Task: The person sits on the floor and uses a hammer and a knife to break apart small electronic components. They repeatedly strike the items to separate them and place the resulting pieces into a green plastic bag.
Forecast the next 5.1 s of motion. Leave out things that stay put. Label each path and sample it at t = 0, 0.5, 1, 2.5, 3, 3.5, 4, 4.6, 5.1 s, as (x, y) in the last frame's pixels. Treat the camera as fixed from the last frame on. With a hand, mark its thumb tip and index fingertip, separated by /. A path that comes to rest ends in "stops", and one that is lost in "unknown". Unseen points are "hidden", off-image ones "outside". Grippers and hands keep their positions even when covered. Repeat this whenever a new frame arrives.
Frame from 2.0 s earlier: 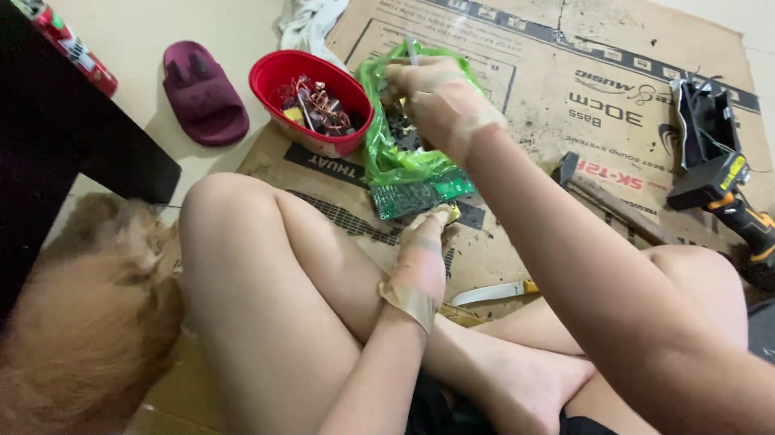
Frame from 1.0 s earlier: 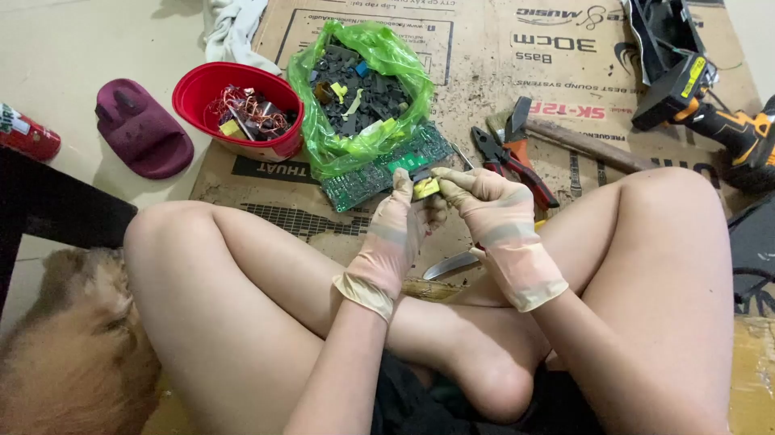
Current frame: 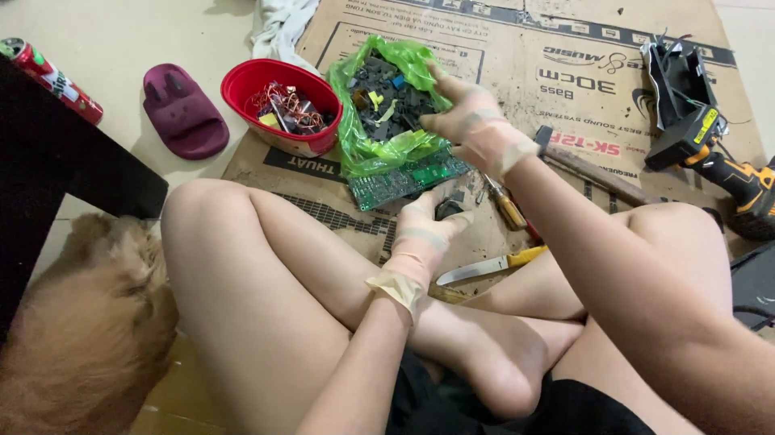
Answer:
small black transformer with yellow tape: (448, 209) (468, 214) (510, 204) (515, 210) (513, 211) (514, 211) (497, 199) (479, 206) (474, 204)
left hand: (462, 222)/(458, 183) (470, 226)/(466, 183) (477, 205)/(465, 190) (486, 222)/(486, 200) (483, 226)/(480, 204) (473, 206)/(477, 210) (452, 193)/(465, 211) (444, 193)/(456, 202) (442, 185)/(449, 207)
right hand: (424, 129)/(430, 67) (463, 206)/(465, 211) (481, 198)/(482, 213) (478, 197)/(479, 213) (477, 192)/(487, 219) (498, 187)/(490, 217) (464, 207)/(471, 199) (470, 214)/(480, 205) (461, 225)/(473, 187)

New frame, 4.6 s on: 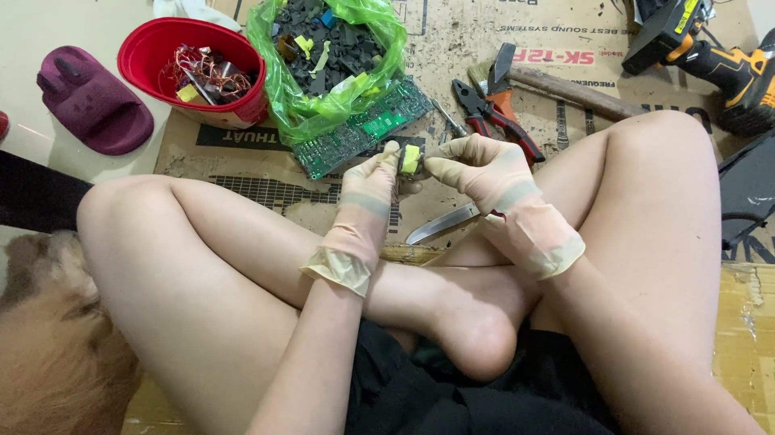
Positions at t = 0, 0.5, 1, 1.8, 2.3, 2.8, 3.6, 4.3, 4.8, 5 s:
small black transformer with yellow tape: (411, 160) (408, 157) (415, 166) (393, 171) (395, 181) (395, 181) (395, 181) (395, 181) (395, 165) (395, 162)
wooden-handled screwdriver: (451, 122) (451, 122) (451, 122) (451, 122) (460, 122) (419, 184) (365, 161) (326, 145) (316, 133) (315, 113)
left hand: (394, 144)/(411, 153) (392, 136)/(407, 159) (392, 131)/(407, 151) (378, 145)/(372, 163) (369, 156)/(372, 162) (347, 151)/(355, 142) (420, 116)/(423, 121) (345, 113)/(361, 142) (345, 104)/(355, 132) (341, 84)/(350, 120)
right hand: (422, 165)/(433, 153) (414, 180)/(422, 133) (414, 184)/(418, 146) (400, 184)/(403, 160) (469, 138)/(489, 128) (433, 184)/(448, 174) (408, 160)/(427, 150) (480, 134)/(472, 142) (412, 162)/(405, 156) (408, 159)/(409, 158)

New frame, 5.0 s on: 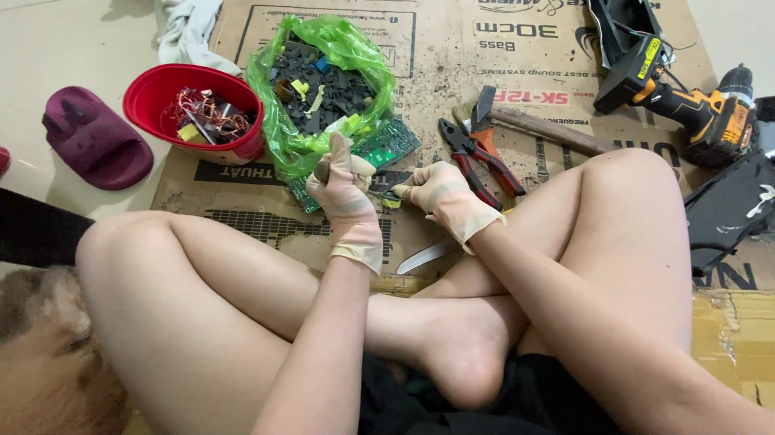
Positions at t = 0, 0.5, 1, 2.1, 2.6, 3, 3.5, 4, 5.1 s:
small black transformer with yellow tape: (391, 199) (385, 215) (391, 215) hidden hidden (373, 216) (387, 208) (398, 205) (408, 201)
wooden-handled screwdriver: (325, 173) (320, 184) (352, 179) (414, 183) (347, 192) (292, 201) (285, 198) (344, 162) (359, 164)
left hand: (341, 131)/(349, 162) (340, 152)/(351, 177) (374, 146)/(382, 175) (415, 167)/(418, 191) (364, 167)/(374, 193) (315, 175)/(325, 187) (322, 167)/(334, 186) (371, 139)/(374, 161) (371, 144)/(376, 161)
right hand: (403, 194)/(404, 193) (394, 207)/(393, 205) (399, 206)/(398, 207) (580, 124)/(578, 123) (532, 142)/(541, 132) (399, 203)/(396, 188) (406, 219)/(401, 213) (445, 180)/(440, 172) (404, 224)/(406, 206)

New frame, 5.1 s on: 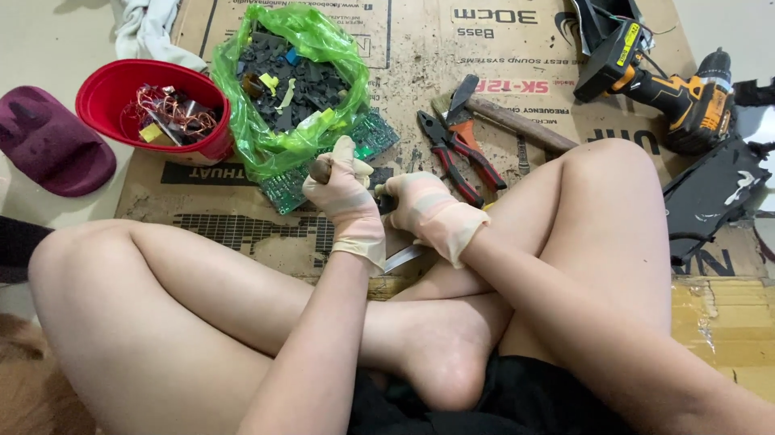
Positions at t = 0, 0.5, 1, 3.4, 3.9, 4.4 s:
wooden-handled screwdriver: (322, 170) (324, 172) (329, 176) (381, 174) stops
wooden-handled hammer: (515, 122) (515, 122) (515, 122) (442, 168) (426, 221) (477, 142)
left hand: (344, 141)/(350, 160) (346, 144)/(352, 165) (352, 147)/(359, 167) (395, 156)/(400, 175) (386, 159)/(382, 177) (396, 170)/(398, 191)
right hand: (383, 224)/(385, 204) (384, 222)/(380, 201) (380, 192)/(390, 190) (396, 155)/(421, 145) (455, 216)/(432, 200) (405, 153)/(416, 128)

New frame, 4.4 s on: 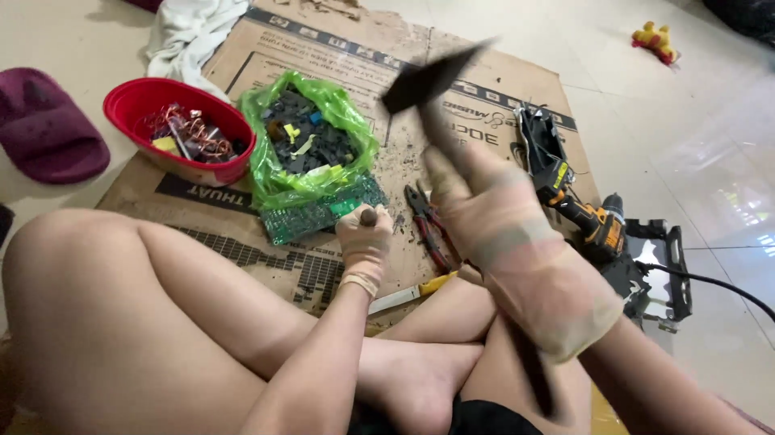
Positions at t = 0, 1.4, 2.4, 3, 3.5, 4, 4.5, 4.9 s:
small black transformer with yellow tape: hidden (374, 224) (384, 230) (380, 233) (386, 234) (388, 226) (421, 206) (407, 215)
wooden-handled screwdriver: (368, 217) (348, 221) (356, 222) (351, 230) (358, 222) (346, 218) (372, 218) (379, 242)
left hand: (381, 213)/(380, 232) (311, 181)/(315, 214) (339, 171)/(326, 197) (313, 194)/(312, 208) (334, 173)/(324, 202) (293, 173)/(298, 202) (381, 223)/(368, 217) (398, 207)/(389, 223)
right hand: (417, 191)/(424, 178) (383, 200)/(370, 218) (378, 194)/(364, 226) (372, 206)/(369, 219) (370, 214)/(369, 222) (384, 205)/(378, 212) (439, 195)/(429, 188) (425, 203)/(418, 198)

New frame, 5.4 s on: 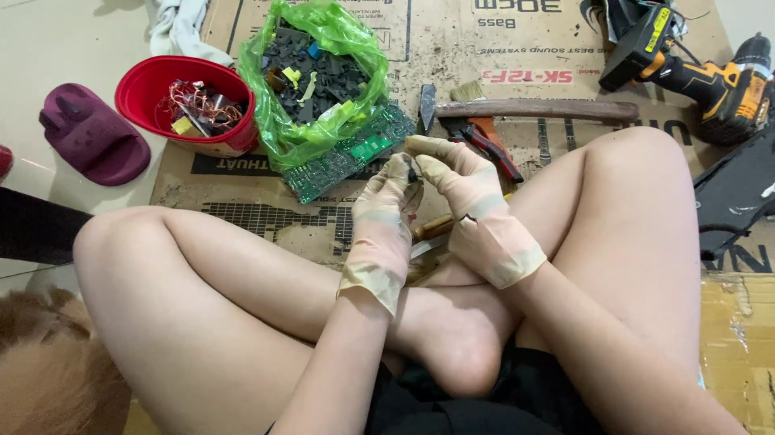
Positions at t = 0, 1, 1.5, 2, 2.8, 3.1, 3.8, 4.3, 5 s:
small black transformer with yellow tape: (413, 172) (403, 187) (397, 205) (394, 187) (394, 191) (391, 193) (390, 194) (396, 193) hidden
wooden-handled screwdriver: (426, 231) (426, 231) (419, 225) (448, 164) (450, 150) (454, 154) (453, 162) (454, 157) (453, 142)
left hand: (408, 162)/(406, 164) (401, 169)/(390, 180) (394, 213)/(392, 192) (390, 178)/(389, 167) (399, 206)/(396, 180) (389, 203)/(396, 180) (384, 204)/(392, 185) (390, 201)/(400, 183) (447, 164)/(445, 134)
right hand: (409, 161)/(411, 138) (433, 190)/(437, 187) (444, 225)/(444, 212) (472, 140)/(472, 140) (476, 123)/(477, 121) (484, 132)/(486, 133) (480, 134)/(484, 139) (481, 136)/(490, 135) (454, 128)/(468, 125)

